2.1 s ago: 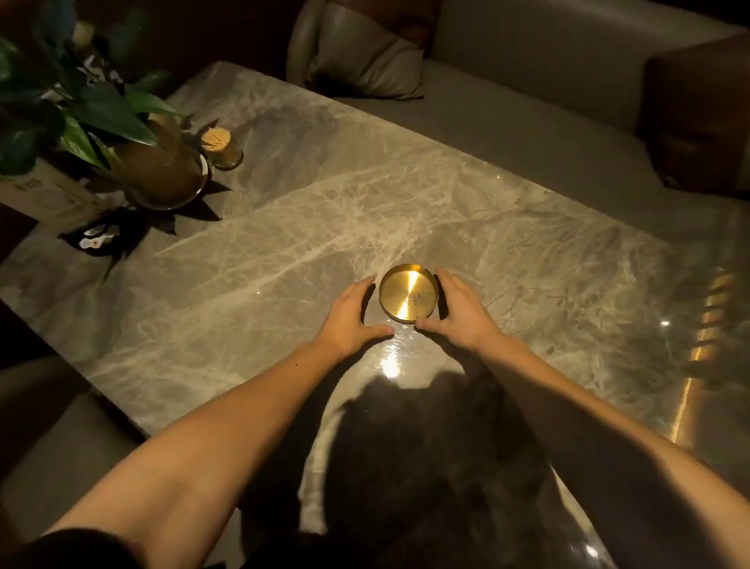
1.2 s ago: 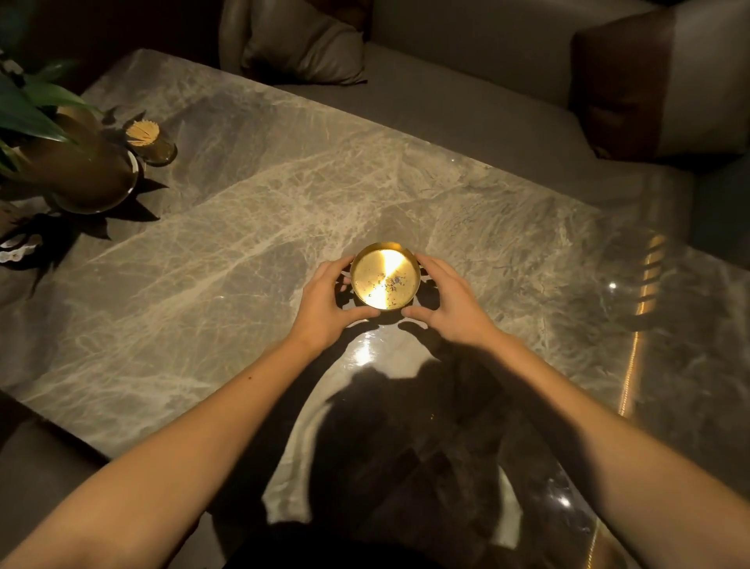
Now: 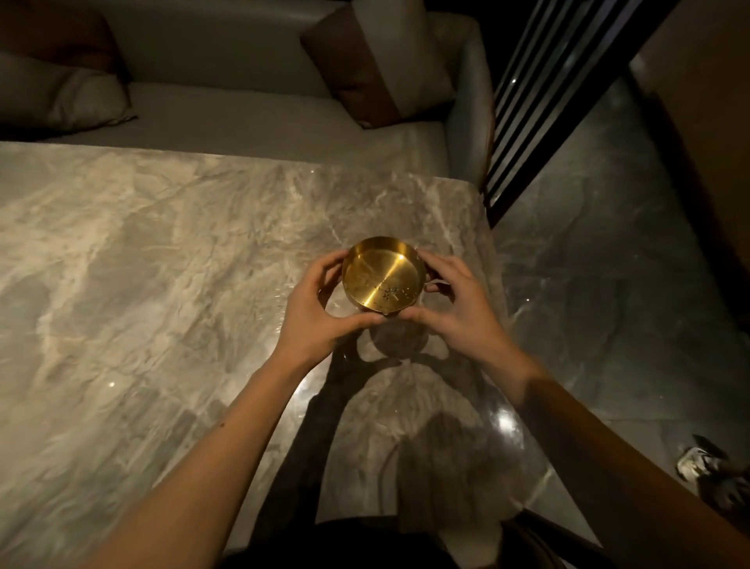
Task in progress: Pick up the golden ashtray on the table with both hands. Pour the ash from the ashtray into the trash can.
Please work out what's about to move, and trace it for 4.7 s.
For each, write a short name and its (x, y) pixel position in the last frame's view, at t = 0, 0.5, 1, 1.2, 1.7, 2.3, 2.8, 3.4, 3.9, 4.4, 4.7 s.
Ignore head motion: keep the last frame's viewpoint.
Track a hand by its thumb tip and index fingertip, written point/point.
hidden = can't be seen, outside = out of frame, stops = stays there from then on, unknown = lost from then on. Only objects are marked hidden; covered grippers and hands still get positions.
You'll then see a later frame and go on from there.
round golden ashtray: (383, 276) (353, 266) (451, 270) (534, 280) (592, 300) (567, 340) (529, 353) (485, 366) (476, 362) stops
left hand: (381, 324)/(351, 256) (337, 305)/(321, 237) (460, 317)/(428, 245) (535, 327)/(500, 264) (588, 332)/(552, 284) (568, 358)/(538, 330) (530, 362)/(522, 351) (481, 368)/(479, 362) (469, 357)/(466, 361) (470, 372)/(455, 361) (484, 381)/(459, 353)
right hand: (398, 314)/(413, 251) (370, 307)/(390, 241) (483, 311)/(492, 247) (564, 320)/(559, 258) (613, 330)/(607, 289) (585, 357)/(580, 337) (539, 363)/(534, 351) (492, 370)/(492, 369) (484, 363)/(482, 364) (485, 367)/(481, 360) (486, 364)/(484, 358)

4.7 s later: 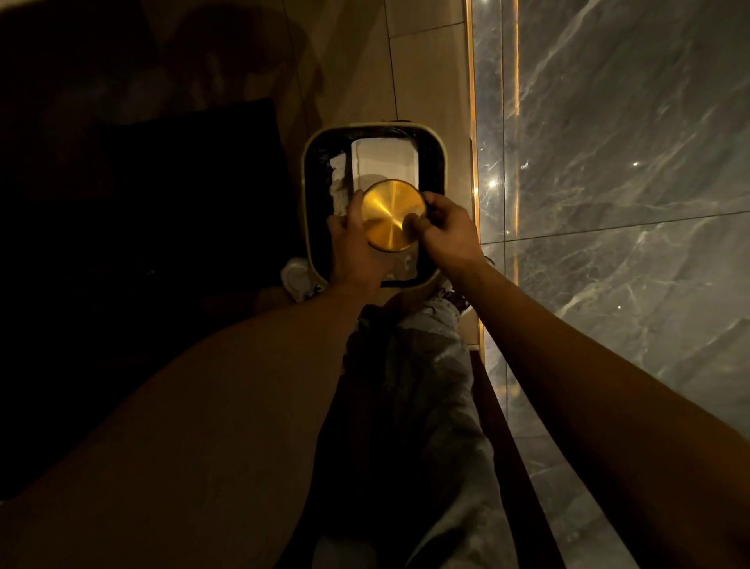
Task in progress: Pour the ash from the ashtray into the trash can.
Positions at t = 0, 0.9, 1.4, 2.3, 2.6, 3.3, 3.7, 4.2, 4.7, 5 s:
round golden ashtray: (393, 215) (408, 215) (393, 204) (402, 215) (396, 220) (394, 214) (389, 209) (393, 220) (409, 210) (431, 211)
left hand: (408, 257)/(357, 194) (425, 258)/(385, 181) (421, 243)/(388, 180) (426, 253)/(396, 198) (425, 255)/(389, 195) (422, 252)/(391, 195) (423, 243)/(390, 183) (425, 257)/(396, 195) (432, 240)/(389, 203) (441, 188)/(437, 204)
right hand: (411, 219)/(413, 198) (423, 219)/(430, 189) (404, 210)/(403, 162) (422, 196)/(427, 142) (413, 212)/(412, 161) (403, 186)/(404, 133) (407, 203)/(410, 151) (403, 233)/(399, 192) (445, 198)/(430, 191) (464, 183)/(456, 184)

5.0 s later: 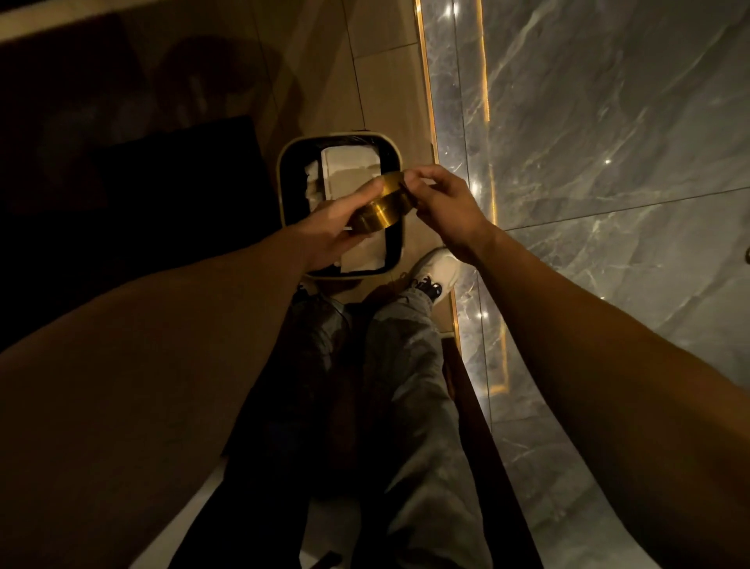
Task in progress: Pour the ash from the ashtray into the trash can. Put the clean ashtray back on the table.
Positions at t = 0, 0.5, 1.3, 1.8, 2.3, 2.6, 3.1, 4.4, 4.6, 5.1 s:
round golden ashtray: (382, 203) (431, 208) hidden hidden hidden hidden hidden outside outside outside
left hand: (387, 183)/(388, 198) (398, 176)/(398, 165) unknown
right hand: (406, 179)/(400, 180) (485, 190)/(482, 190) unknown

